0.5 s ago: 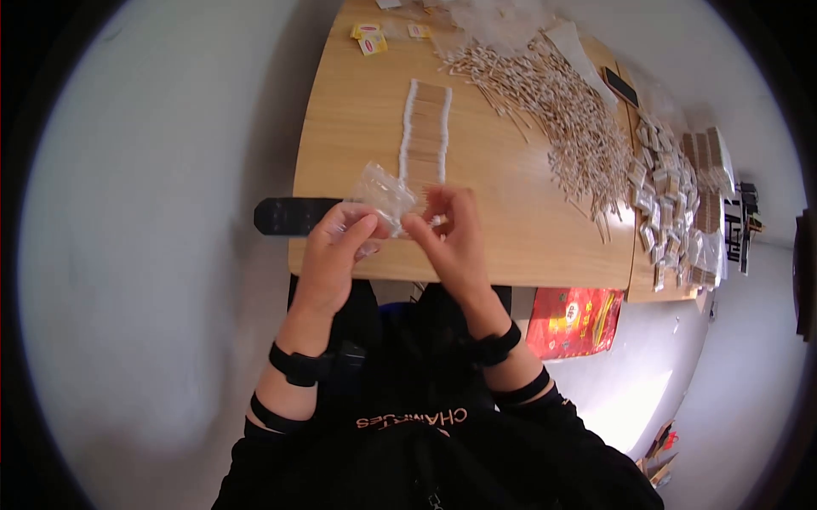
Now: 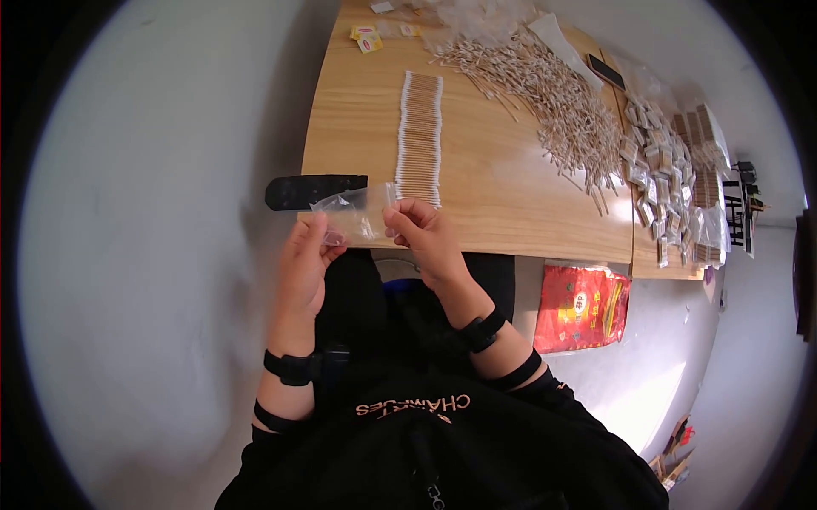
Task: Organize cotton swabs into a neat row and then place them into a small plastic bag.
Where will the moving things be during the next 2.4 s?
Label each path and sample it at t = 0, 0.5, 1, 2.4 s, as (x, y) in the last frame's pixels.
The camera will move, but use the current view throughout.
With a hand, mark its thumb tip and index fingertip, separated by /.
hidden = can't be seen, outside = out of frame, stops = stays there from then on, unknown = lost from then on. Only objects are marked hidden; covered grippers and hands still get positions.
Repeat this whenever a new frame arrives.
small clear plastic bag: (354, 214) (345, 228) (334, 231) (335, 244)
left hand: (320, 215)/(328, 221) (309, 212)/(314, 220) (358, 248)/(344, 242) (351, 269)/(335, 212)
right hand: (386, 213)/(385, 217) (376, 227)/(373, 231) (366, 242)/(368, 241) (348, 241)/(349, 240)

